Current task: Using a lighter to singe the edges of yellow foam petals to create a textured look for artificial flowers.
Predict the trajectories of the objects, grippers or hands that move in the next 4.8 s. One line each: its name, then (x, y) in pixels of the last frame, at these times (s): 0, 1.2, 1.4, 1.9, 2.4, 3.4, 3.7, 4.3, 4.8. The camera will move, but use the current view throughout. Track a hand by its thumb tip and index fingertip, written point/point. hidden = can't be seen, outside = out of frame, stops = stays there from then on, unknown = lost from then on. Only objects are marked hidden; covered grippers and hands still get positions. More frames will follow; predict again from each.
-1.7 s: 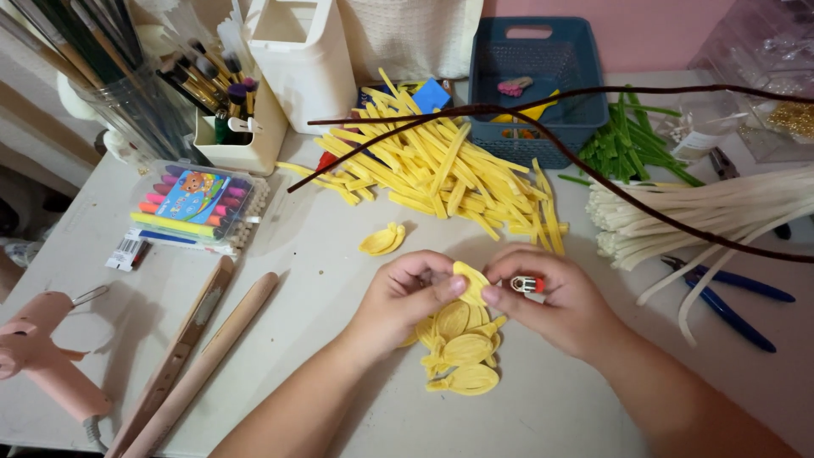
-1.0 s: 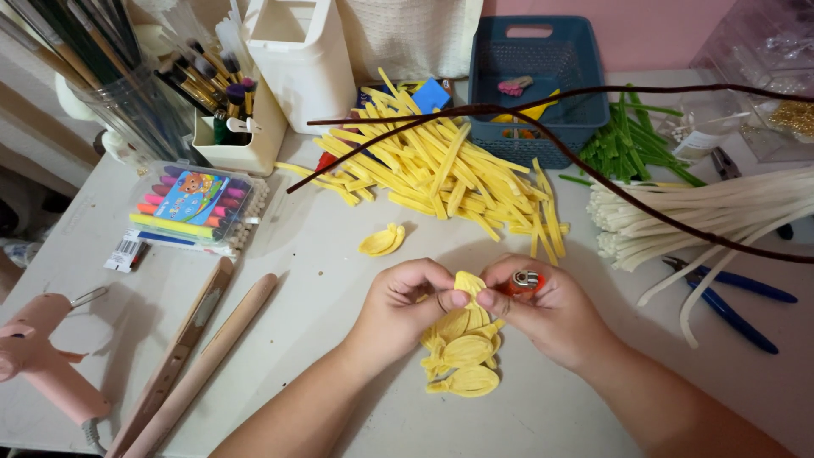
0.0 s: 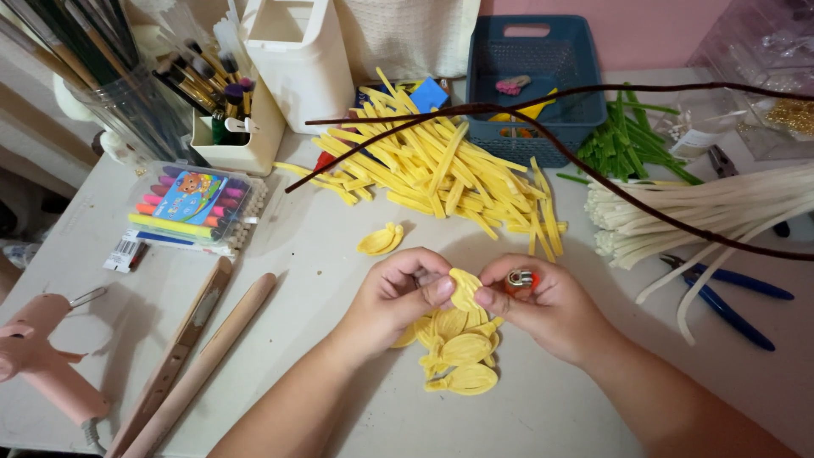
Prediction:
orange lighter: (523, 280) (530, 301) (521, 291) (524, 295) (515, 308) (510, 305) (511, 307) (533, 286) (518, 299)
yellow petal: (466, 289) (457, 287) (469, 277) (470, 277) (468, 288) (457, 284) (458, 288) (453, 276) (453, 282)
left hand: (455, 286)/(456, 274) (456, 280)/(455, 270) (467, 286)/(467, 273) (475, 297)/(460, 302) (462, 297)/(455, 309) (460, 296)/(455, 308) (464, 297)/(452, 310) (448, 277)/(446, 296) (464, 296)/(464, 295)
right hand: (480, 296)/(480, 281) (486, 286)/(480, 270) (474, 295)/(482, 269) (475, 283)/(483, 277) (478, 295)/(483, 290) (472, 299)/(478, 296) (473, 307)/(479, 303) (479, 283)/(479, 277) (479, 294)/(483, 294)

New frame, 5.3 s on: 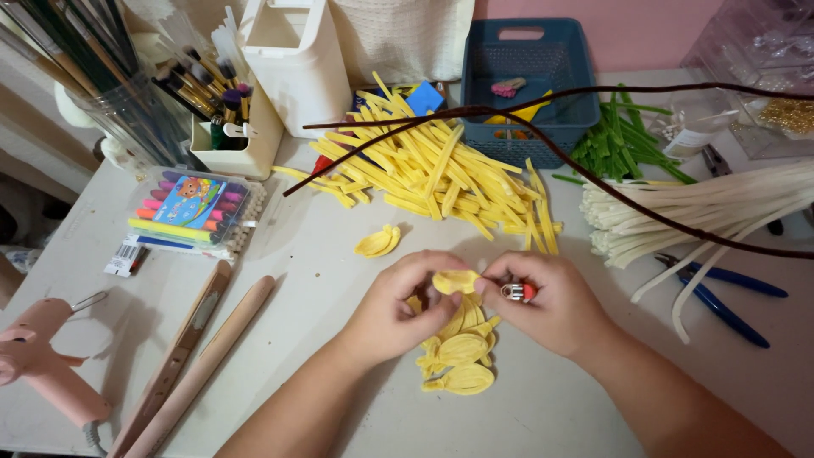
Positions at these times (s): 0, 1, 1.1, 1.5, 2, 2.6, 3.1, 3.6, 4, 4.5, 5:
orange lighter: (520, 291) (538, 297) (530, 269) (507, 266) (502, 278) (502, 277) (508, 273) (507, 276) (509, 273) (500, 266) (501, 291)
yellow petal: (455, 281) (452, 278) (443, 259) (358, 206) (354, 222) (365, 228) stops
yellow petal: hidden hidden hidden hidden hidden hidden (440, 288) (448, 268) (456, 267) (432, 261) (450, 285)
left hand: (460, 297)/(466, 268) (457, 304)/(452, 283) (445, 289)/(444, 259) (356, 217)/(360, 212) (357, 235)/(347, 213) (403, 275)/(412, 264) (442, 302)/(436, 283) (453, 269)/(447, 238) (442, 263)/(469, 245) (429, 246)/(442, 259) (455, 294)/(459, 296)
right hand: (479, 287)/(481, 285) (481, 297)/(480, 264) (489, 286)/(492, 247) (484, 282)/(482, 262) (486, 289)/(481, 271) (482, 297)/(482, 281) (480, 279)/(486, 283) (472, 294)/(472, 279) (472, 288)/(474, 279) (487, 293)/(491, 261) (473, 297)/(467, 274)

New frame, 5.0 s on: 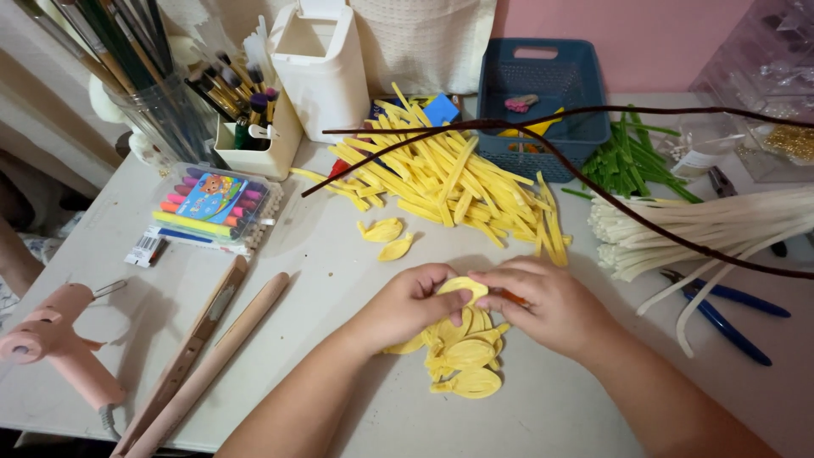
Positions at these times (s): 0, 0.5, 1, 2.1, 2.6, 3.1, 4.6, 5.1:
yellow petal: (462, 289) (452, 286) (446, 288) (445, 295) (463, 286) (460, 294) (481, 271) (463, 288)
left hand: (467, 297)/(470, 300) (473, 283)/(469, 304) (464, 286)/(462, 306) (474, 299)/(470, 314) (462, 298)/(462, 310) (462, 280)/(452, 305) (480, 292)/(479, 310) (470, 285)/(460, 302)
right hand: (484, 301)/(479, 279) (479, 305)/(474, 281) (487, 307)/(474, 293) (494, 310)/(481, 291) (485, 304)/(485, 283) (474, 301)/(472, 288) (493, 280)/(491, 281) (473, 304)/(473, 296)

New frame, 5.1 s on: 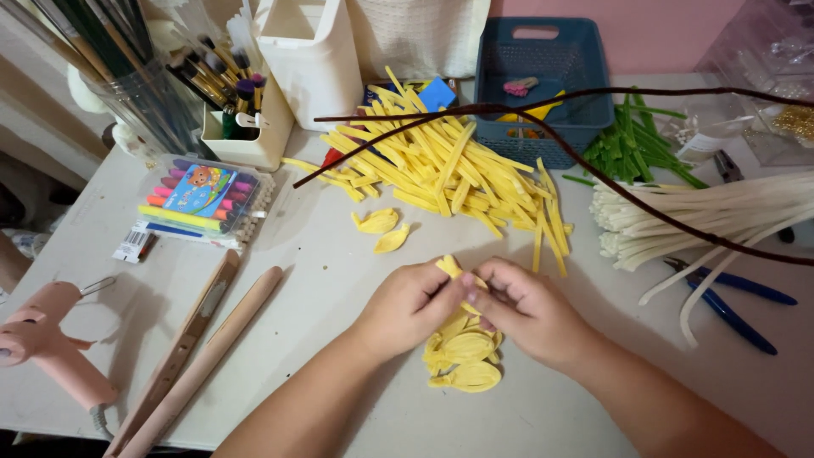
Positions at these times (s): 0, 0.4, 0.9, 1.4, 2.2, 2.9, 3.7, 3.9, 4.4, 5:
yellow petal: (459, 281) (458, 282) (454, 281) (451, 276) (447, 289) (443, 286) (440, 291) (445, 298) (445, 286) (453, 290)
left hand: (466, 278)/(456, 296) (469, 289)/(453, 301) (457, 281)/(447, 304) (450, 271)/(452, 294) (472, 289)/(465, 311) (463, 288)/(461, 310) (458, 287)/(446, 315) (464, 292)/(450, 320) (456, 279)/(457, 308) (474, 310)/(482, 309)
right hand: (470, 297)/(470, 289) (471, 293)/(464, 299) (471, 295)/(474, 310) (477, 297)/(471, 285) (476, 300)/(489, 303) (478, 299)/(476, 279) (470, 309)/(464, 285) (470, 310)/(471, 296) (477, 305)/(476, 280) (491, 295)/(490, 278)

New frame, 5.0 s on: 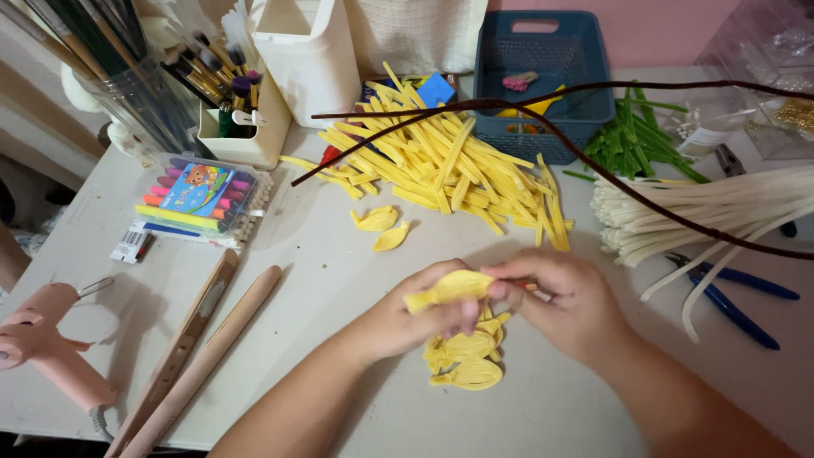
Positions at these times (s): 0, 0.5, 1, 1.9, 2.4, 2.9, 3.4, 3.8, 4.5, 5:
orange lighter: (529, 286) (506, 288) (510, 286) (517, 282) (514, 286) (524, 284) (523, 288) hidden hidden hidden
yellow petal: (454, 288) (471, 261) (480, 262) (471, 284) (484, 278) (475, 291) (461, 288) (460, 270) (470, 282) (481, 264)
left hand: (476, 308)/(484, 307) (468, 278)/(475, 276) (489, 289)/(483, 276) (457, 263)/(488, 290) (467, 272)/(489, 306) (472, 276)/(471, 300) (464, 299)/(462, 299) (471, 276)/(475, 268) (477, 288)/(471, 289) (484, 292)/(488, 284)
right hand: (492, 292)/(492, 275) (506, 262)/(493, 238) (493, 266)/(483, 271) (483, 280)/(493, 276) (483, 281)/(495, 288) (484, 280)/(483, 267) (490, 296)/(489, 284) (484, 282)/(483, 272) (479, 304)/(478, 297) (492, 275)/(497, 269)

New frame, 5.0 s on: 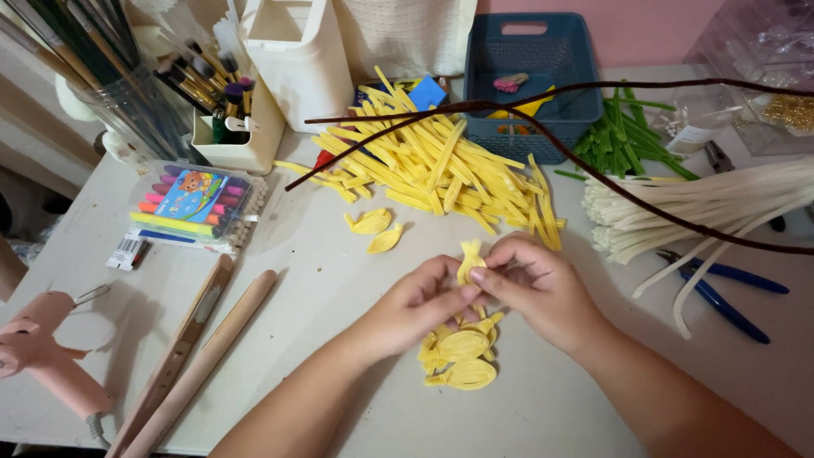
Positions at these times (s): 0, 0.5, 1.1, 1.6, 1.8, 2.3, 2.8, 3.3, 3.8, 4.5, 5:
yellow petal: (471, 266) (469, 269) (472, 272) (451, 269) (450, 280) (450, 285) (442, 276) (460, 274) (459, 276) (457, 287) (454, 304)
left hand: (474, 293)/(478, 285) (473, 300)/(454, 315) (466, 294)/(463, 282) (456, 278)/(449, 273) (463, 282)/(453, 300) (460, 289)/(454, 302) (443, 269)/(446, 287) (452, 288)/(458, 278) (459, 296)/(452, 285) (461, 288)/(465, 285) (469, 303)/(471, 300)
right hand: (481, 277)/(487, 270) (474, 276)/(481, 286) (484, 262)/(478, 260) (468, 283)/(471, 294) (468, 299)/(474, 309) (472, 298)/(492, 316) (479, 289)/(475, 310) (487, 281)/(483, 293) (481, 288)/(481, 269) (480, 291)/(477, 278) (478, 304)/(479, 300)

